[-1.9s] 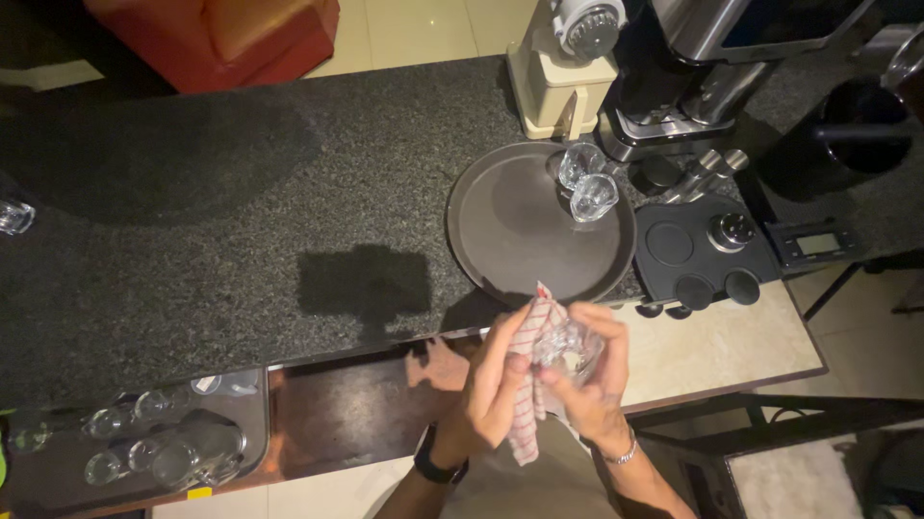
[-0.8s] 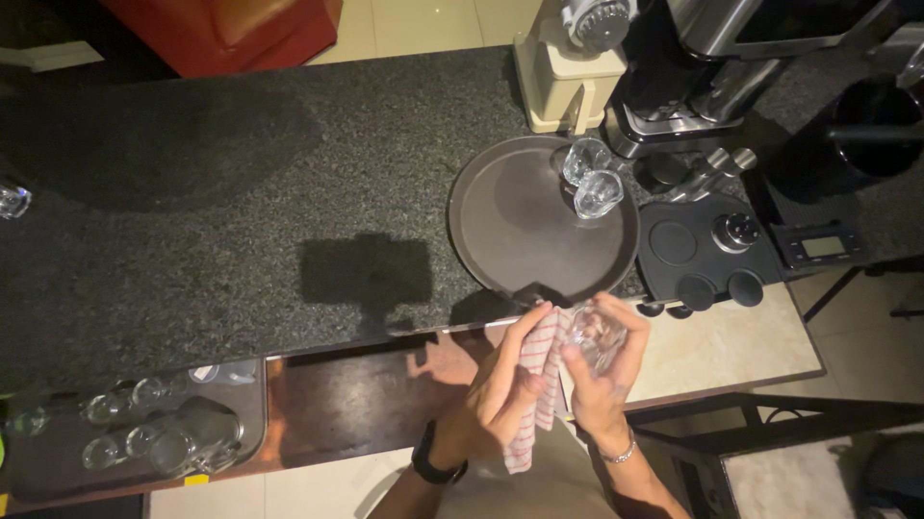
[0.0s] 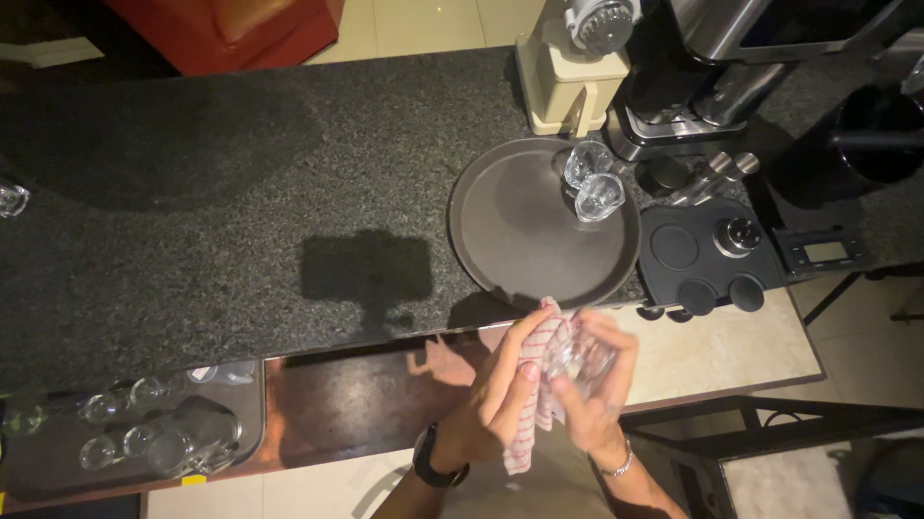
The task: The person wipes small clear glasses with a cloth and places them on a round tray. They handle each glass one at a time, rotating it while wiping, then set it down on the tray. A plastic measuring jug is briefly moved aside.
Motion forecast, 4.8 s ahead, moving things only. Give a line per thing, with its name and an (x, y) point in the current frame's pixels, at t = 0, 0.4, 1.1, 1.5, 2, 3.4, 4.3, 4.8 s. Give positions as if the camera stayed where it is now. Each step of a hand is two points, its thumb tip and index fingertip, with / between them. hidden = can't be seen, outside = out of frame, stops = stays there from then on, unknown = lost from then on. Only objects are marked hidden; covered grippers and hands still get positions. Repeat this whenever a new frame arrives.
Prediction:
small clear glass: (580, 358) (574, 362) (576, 349) (571, 348) (586, 338) (580, 337) (578, 340) (570, 345)
right hand: (556, 369)/(597, 319) (547, 377)/(584, 322) (551, 363)/(592, 310) (590, 367)/(585, 303) (598, 357)/(591, 304) (583, 356)/(589, 298) (582, 364)/(586, 304) (564, 369)/(589, 310)

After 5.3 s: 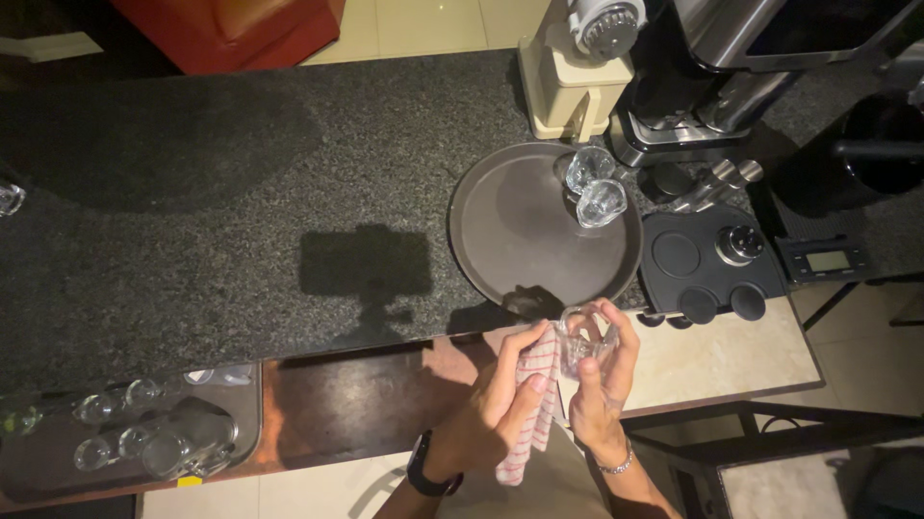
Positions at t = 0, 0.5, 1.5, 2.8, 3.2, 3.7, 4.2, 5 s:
small clear glass: (588, 337) (578, 353) (579, 340) (578, 337) (582, 342) (561, 349) stops
red and white striped cloth: (531, 394) (525, 392) (525, 386) (515, 348) (529, 347) (517, 352) stops
left hand: (535, 376)/(539, 326) (531, 370)/(533, 321) (534, 367)/(537, 325) (518, 350)/(521, 317) (532, 369)/(524, 312) (517, 358)/(513, 326) (512, 363)/(519, 344) (510, 363)/(523, 349)
right hand: (585, 361)/(604, 310) (599, 371)/(596, 319) (572, 360)/(605, 308) (557, 360)/(586, 312) (581, 351)/(582, 310) (544, 381)/(559, 336) (547, 386)/(564, 340) (544, 386)/(565, 340)

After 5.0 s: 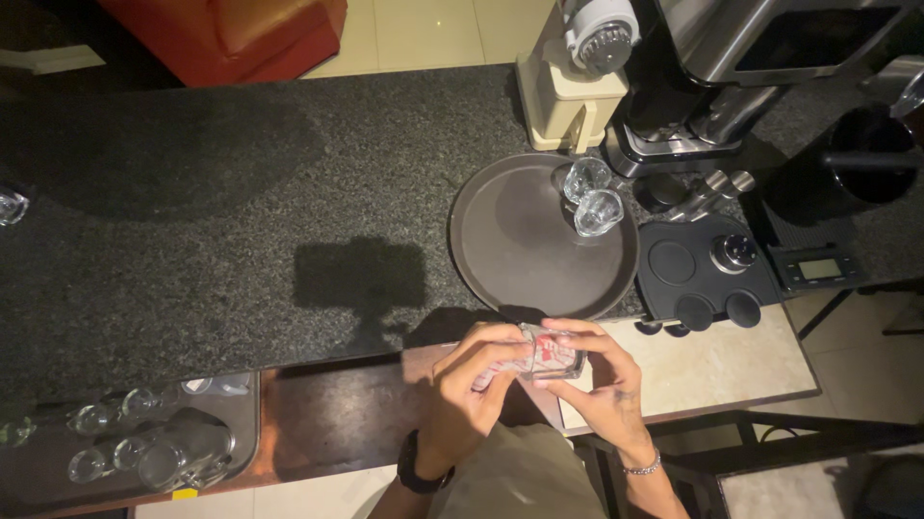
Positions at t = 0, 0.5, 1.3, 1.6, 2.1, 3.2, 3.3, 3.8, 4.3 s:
left hand: (509, 366)/(522, 351) (516, 369)/(525, 355) (518, 374)/(528, 352) (513, 368)/(519, 345) (518, 371)/(522, 353) (523, 382)/(527, 364) stops
right hand: (543, 389)/(564, 344) (543, 385)/(557, 332) (544, 385)/(561, 341) (539, 387)/(554, 338) (540, 387)/(560, 343) (541, 386)/(546, 331) (539, 393)/(558, 348) (540, 400)/(557, 350) (547, 386)/(568, 338)

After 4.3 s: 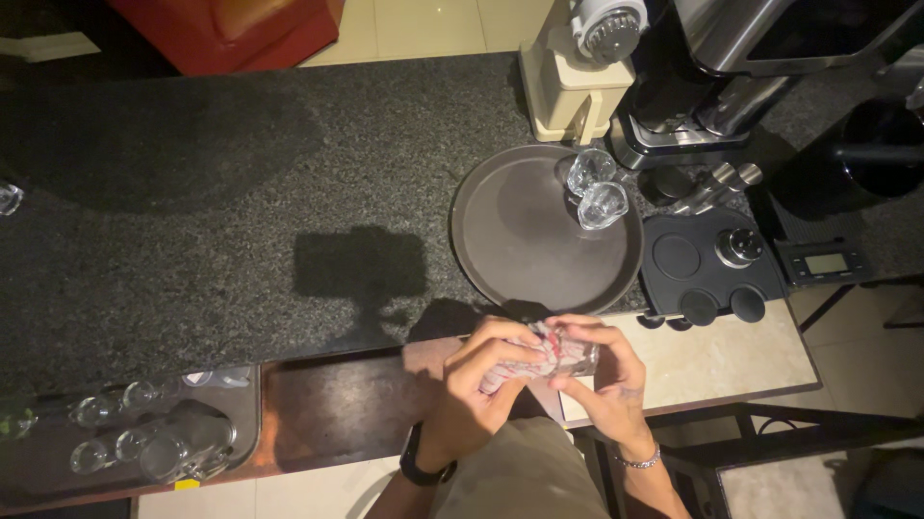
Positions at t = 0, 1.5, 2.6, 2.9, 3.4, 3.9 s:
small clear glass: (572, 350) (574, 335) (571, 342) (566, 344) (573, 337) (574, 325)
red and white striped cloth: (521, 358) (528, 364) (529, 359) (524, 356) (534, 363) (549, 385)
left hand: (525, 376)/(530, 359) (535, 357)/(519, 310) (544, 369)/(531, 321) (543, 360)/(526, 316) (552, 374)/(548, 328) (564, 394)/(576, 363)
right hand: (548, 383)/(569, 335) (550, 356)/(584, 297) (595, 345)/(580, 298) (585, 350)/(571, 304) (588, 345)/(581, 300) (589, 344)/(586, 301)

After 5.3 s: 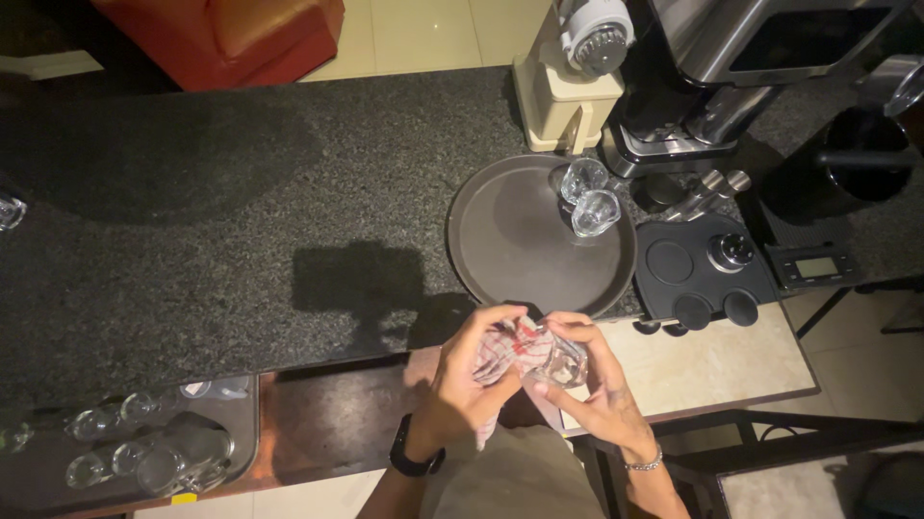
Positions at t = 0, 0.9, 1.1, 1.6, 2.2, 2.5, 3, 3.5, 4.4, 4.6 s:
small clear glass: (560, 360) (571, 335) (564, 343) (560, 359) (561, 362) (558, 364) (558, 363) (560, 365) (558, 361) (565, 365)
red and white striped cloth: (505, 355) (522, 350) (520, 351) (511, 369) (511, 374) (508, 376) (507, 373) (515, 376) stops
left hand: (515, 368)/(519, 317) (517, 362)/(527, 319) (504, 367)/(520, 327) (508, 374)/(520, 342) (511, 379)/(519, 354) (506, 372)/(516, 350) (509, 372)/(511, 349) (515, 380)/(528, 361) stops
right hand: (541, 389)/(552, 330) (556, 364)/(578, 306) (549, 376)/(569, 323) (546, 393)/(558, 334) (548, 397)/(562, 341) (546, 399)/(561, 351) (548, 401)/(561, 351) (544, 398)/(555, 341) (543, 391)/(556, 340) (548, 389)/(553, 338)

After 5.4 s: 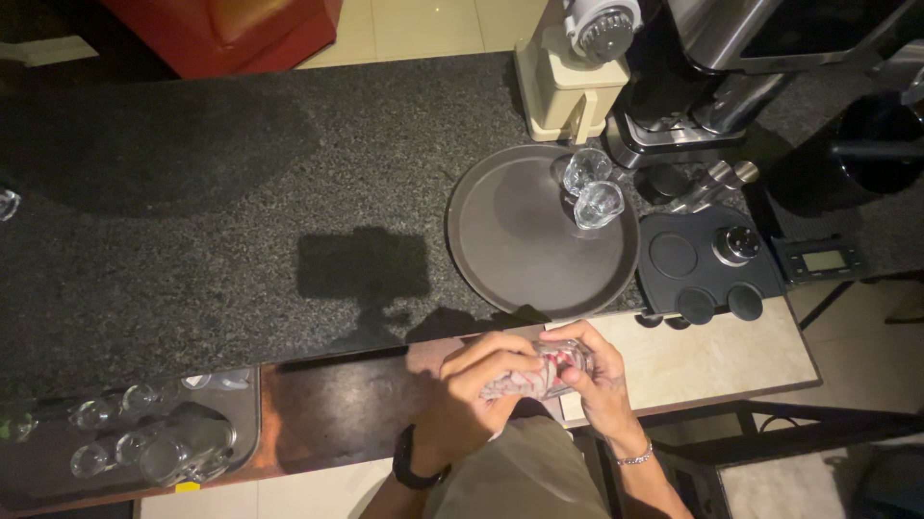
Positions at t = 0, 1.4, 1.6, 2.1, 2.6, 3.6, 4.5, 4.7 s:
small clear glass: (567, 362) (559, 356) (559, 355) (588, 332) (548, 360) (566, 353) (563, 352) (557, 356)
red and white striped cloth: (520, 378) (508, 368) (506, 368) (498, 344) (513, 389) (517, 397) stops
left hand: (525, 383)/(530, 366) (510, 371)/(517, 344) (514, 368)/(517, 338) (491, 359)/(478, 329) (513, 362)/(519, 324) (515, 356)/(522, 324) (513, 364)/(521, 324) (512, 365)/(521, 323)
right hand: (549, 369)/(545, 336) (540, 386)/(556, 338) (533, 391)/(555, 339) (565, 368)/(598, 307) (538, 389)/(567, 335) (557, 383)/(595, 330) (562, 385)/(574, 321) (558, 387)/(573, 324)

